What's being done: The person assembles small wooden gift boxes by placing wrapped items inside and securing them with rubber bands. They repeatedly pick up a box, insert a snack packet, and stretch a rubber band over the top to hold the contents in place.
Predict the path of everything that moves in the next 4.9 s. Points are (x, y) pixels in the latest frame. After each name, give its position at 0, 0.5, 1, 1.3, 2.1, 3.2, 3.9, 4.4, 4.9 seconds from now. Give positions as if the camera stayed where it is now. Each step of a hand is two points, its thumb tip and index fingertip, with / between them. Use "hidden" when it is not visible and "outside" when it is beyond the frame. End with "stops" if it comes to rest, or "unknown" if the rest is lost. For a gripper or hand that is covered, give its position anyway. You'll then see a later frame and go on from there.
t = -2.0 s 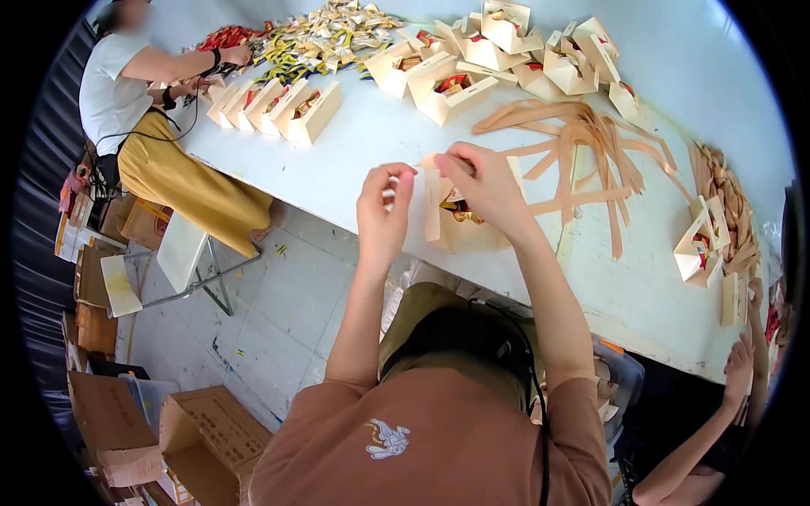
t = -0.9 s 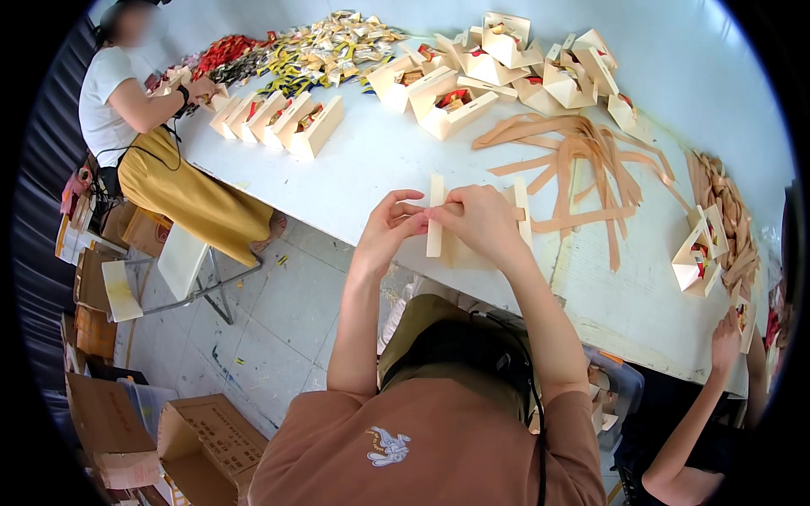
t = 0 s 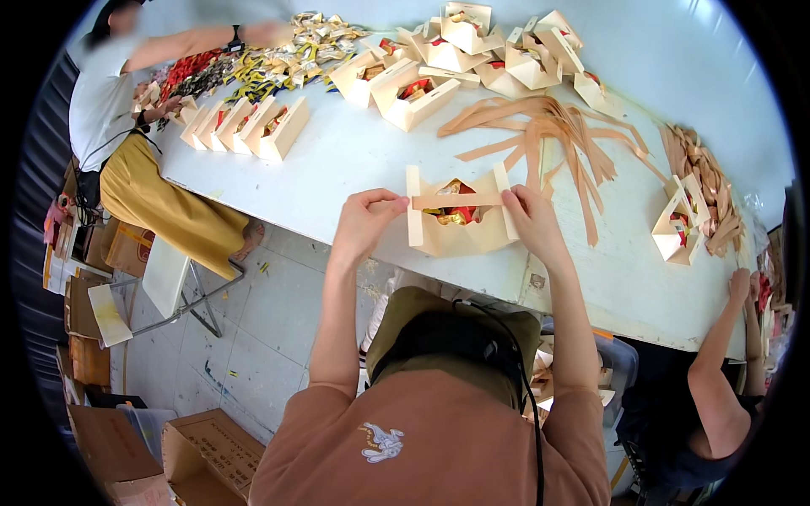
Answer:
cream gift box with snacks: (458, 213) (470, 219) (470, 225) (494, 236) (489, 245) (500, 256) (500, 241) (501, 236) (495, 235)
tan ribbon: (458, 200) (465, 202) (466, 211) (492, 221) (512, 189) (520, 218) (493, 235) (492, 231) (486, 237)
left hand: (407, 200)/(404, 207) (388, 193)/(394, 204) (362, 191)/(357, 213) (350, 157)/(346, 187) (513, 184)/(522, 175) (510, 211)/(505, 213) (484, 247)/(490, 208) stops
right hand: (505, 195)/(506, 206) (512, 205)/(521, 209) (527, 208)/(532, 207) (564, 197)/(566, 191) (504, 233)/(521, 180) (542, 169)/(524, 178) (484, 284)/(526, 222) (467, 285)/(517, 225) (468, 294)/(502, 220)

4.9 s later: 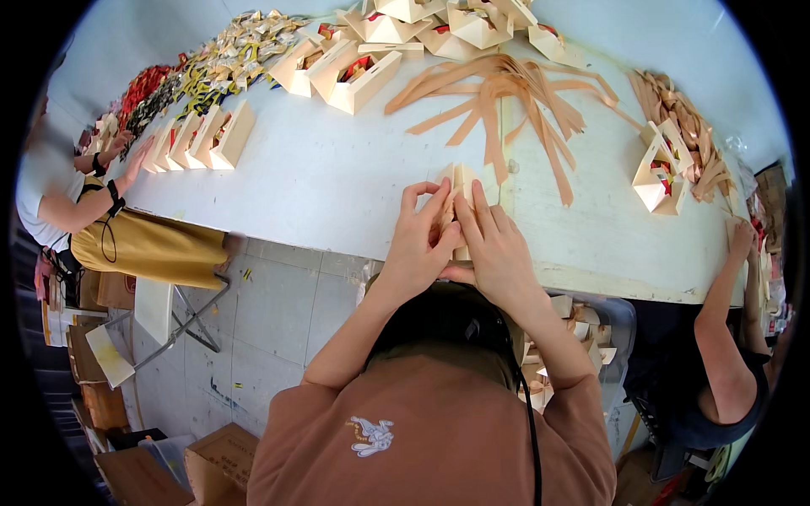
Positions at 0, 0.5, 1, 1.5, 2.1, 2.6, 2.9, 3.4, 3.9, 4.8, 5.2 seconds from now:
cream gift box with snacks: (456, 209) (459, 217) (460, 215) (445, 218) (467, 235) (485, 243) (577, 349) hidden hidden hidden hidden
tan ribbon: (447, 213) (454, 214) (479, 200) (453, 212) (471, 220) (492, 237) (574, 352) hidden hidden hidden hidden
cream gift box with snacks: (229, 135) (229, 135) (229, 135) (229, 135) (229, 135) (229, 135) (229, 135) (236, 137) (265, 179) (318, 179) (332, 181)
tan ribbon: hidden hidden hidden hidden hidden hidden hidden (487, 118) (454, 158) (404, 154) (413, 161)
left hand: (451, 225)/(449, 182) (424, 226)/(423, 224) (456, 212)/(470, 209) (454, 202)/(428, 195) (463, 224)/(442, 217) (464, 238)/(433, 228) (526, 335)/(536, 299) (253, 158)/(244, 146) (329, 196)/(322, 183) (366, 201)/(361, 189) (369, 198)/(369, 188)
right hand: (437, 274)/(461, 192) (496, 212)/(492, 188) (500, 197)/(501, 196) (457, 245)/(457, 232) (476, 229)/(483, 221) (522, 239)/(516, 240) (608, 360)/(606, 358) (502, 186)/(493, 158) (483, 230)/(470, 209) (386, 201)/(383, 215) (385, 196)/(382, 225)

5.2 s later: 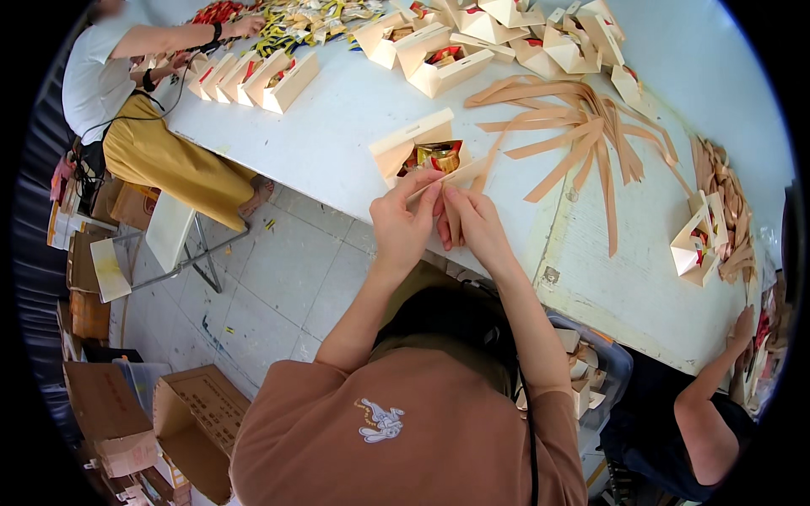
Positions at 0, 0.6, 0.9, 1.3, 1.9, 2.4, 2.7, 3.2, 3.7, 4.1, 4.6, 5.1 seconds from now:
cream gift box with snacks: (428, 159) (430, 163) (430, 199) (452, 219) (503, 222) (513, 214) (533, 233) (538, 224) (537, 224) (530, 227) stops
tan ribbon: (489, 162) (490, 154) (483, 162) (484, 164) (552, 259) (496, 163) (545, 228) (542, 210) (526, 186) (610, 233) (614, 236) (616, 236)
left hand: (434, 185)/(436, 175) (449, 205)/(448, 196) (473, 236)/(474, 221) (503, 264)/(508, 233) (543, 283)/(558, 260) (556, 266)/(563, 250) (520, 222)/(526, 214) (455, 189)/(455, 190) (499, 183)/(488, 184) (500, 224)/(506, 194) (494, 223)/(506, 192) (493, 224)/(506, 191)
right hand: (450, 187)/(438, 214) (466, 195)/(454, 223) (487, 220)/(480, 248) (512, 229)/(512, 254) (544, 261)/(547, 281) (564, 244)/(555, 267) (571, 228)/(571, 253) (632, 206)/(638, 236) (553, 183)/(551, 170) (525, 191)/(531, 205) (518, 198)/(520, 210) (518, 201)/(522, 214)

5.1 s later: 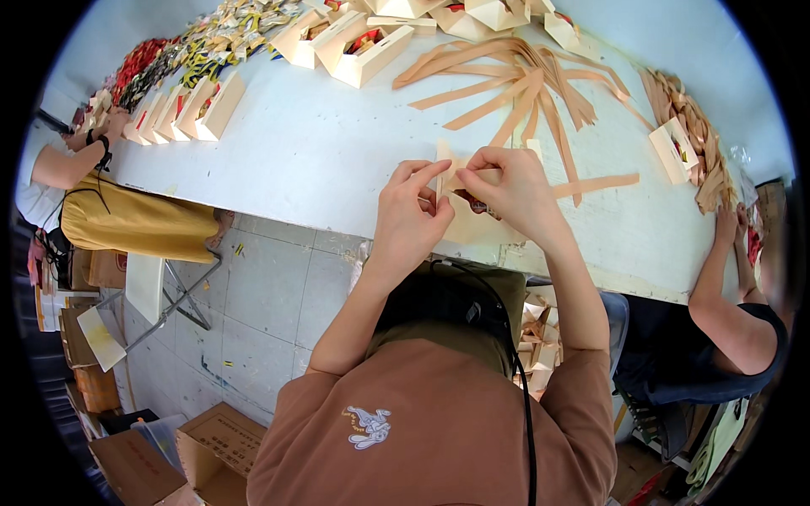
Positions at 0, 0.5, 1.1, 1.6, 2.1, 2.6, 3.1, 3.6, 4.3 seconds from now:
cream gift box with snacks: (481, 200) (484, 199) (492, 193) (493, 197) (455, 197) (418, 188) (415, 206) (439, 211) (468, 209)
tan ribbon: (576, 187) (574, 187) (473, 183) (491, 188) (460, 184) (423, 176) (458, 133) (469, 132) (503, 189)
left hand: (444, 201)/(450, 165) (447, 201)/(450, 161) (331, 185)/(329, 164) (418, 183)/(412, 195) (364, 110)/(364, 142) (275, 134)/(280, 165) (431, 157)/(431, 131) (477, 144)/(475, 147) (485, 188)/(475, 179)
right hand: (463, 172)/(471, 184) (458, 174)/(466, 182) (534, 154)/(555, 140) (542, 185)/(550, 195) (563, 184)/(572, 198) (542, 180)/(548, 189) (472, 136)/(488, 141) (484, 151)/(492, 118) (513, 130)/(482, 130)

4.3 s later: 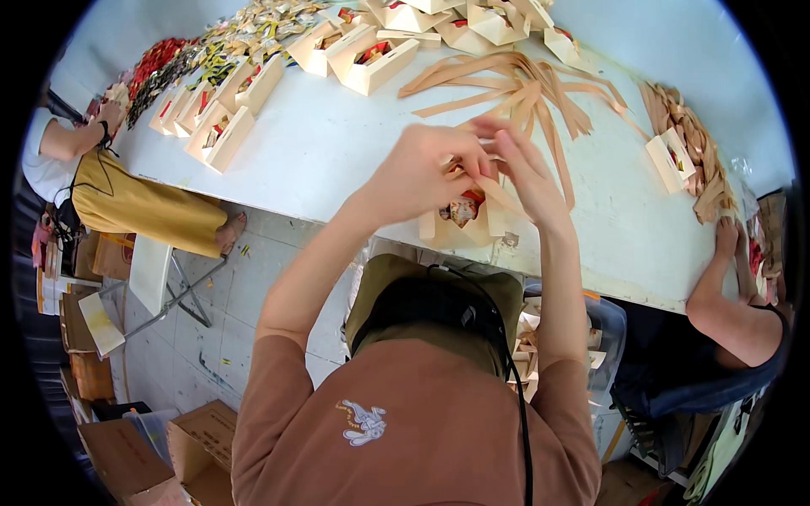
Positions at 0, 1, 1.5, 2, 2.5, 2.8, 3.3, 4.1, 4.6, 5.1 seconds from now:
cream gift box with snacks: (461, 205) (475, 202) (470, 200) (465, 206) (467, 196) (465, 199) (468, 199) (472, 203) (474, 209) (466, 221)
tan ribbon: (494, 187) (468, 196) (451, 197) (455, 205) (468, 194) (470, 195) (463, 214) (495, 177) (489, 223) (478, 223)
left hand: (476, 186)/(467, 177) (466, 203)/(463, 172) (458, 203)/(463, 169) (425, 215)/(456, 186) (458, 201)/(456, 199) (460, 210)/(458, 208) (458, 235)/(454, 235) (480, 207)/(478, 189) (474, 211)/(463, 195) (476, 219)/(463, 205)
right hand: (502, 132)/(475, 134) (465, 249)/(507, 183) (442, 252)/(482, 185) (494, 222)/(503, 178) (481, 197)/(481, 190) (489, 182)/(487, 181) (502, 199)/(500, 192) (514, 167)/(516, 161) (502, 232)/(501, 192) (490, 218)/(493, 212)

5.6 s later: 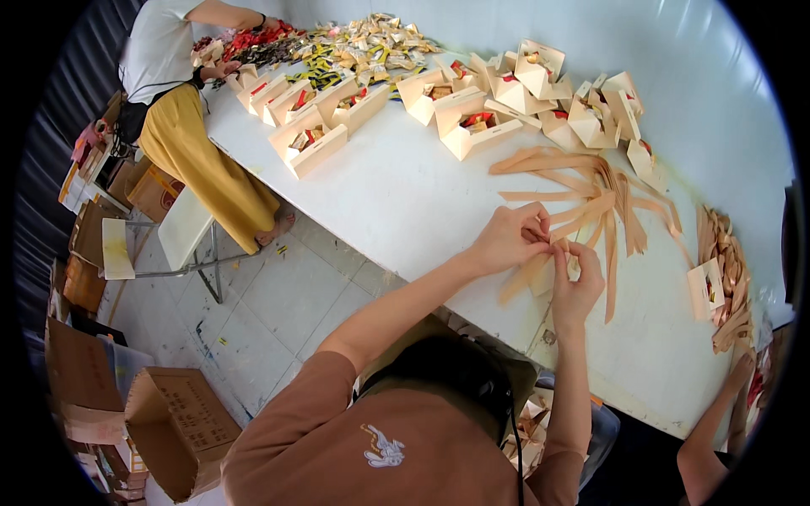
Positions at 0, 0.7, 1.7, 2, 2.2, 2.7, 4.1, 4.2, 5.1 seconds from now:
cream gift box with snacks: (534, 263) (538, 262) (559, 441) hidden hidden hidden hidden hidden hidden
tan ribbon: (538, 257) (549, 255) (549, 457) hidden hidden hidden hidden hidden hidden
cream gift box with snacks: (477, 126) (477, 126) (477, 126) (477, 126) (477, 126) (466, 205) (499, 241) (500, 239) (496, 245)
tan ribbon: hidden hidden hidden hidden (596, 242) (596, 242) (603, 326) (602, 326) (605, 335)
left hand: (548, 251)/(541, 236) (548, 256)/(539, 239) (502, 434)/(519, 426) (455, 272)/(463, 260) (445, 155)/(445, 134) (475, 241)/(487, 224) (513, 266)/(513, 254) (514, 268)/(514, 254) (531, 276)/(524, 273)
right hand: (557, 252)/(566, 250) (562, 257)/(564, 256) (584, 466)/(578, 467) (585, 440)/(593, 433) (601, 354)/(607, 340) (547, 270)/(551, 252) (530, 269)/(525, 272) (527, 269)/(522, 270) (541, 269)/(536, 283)

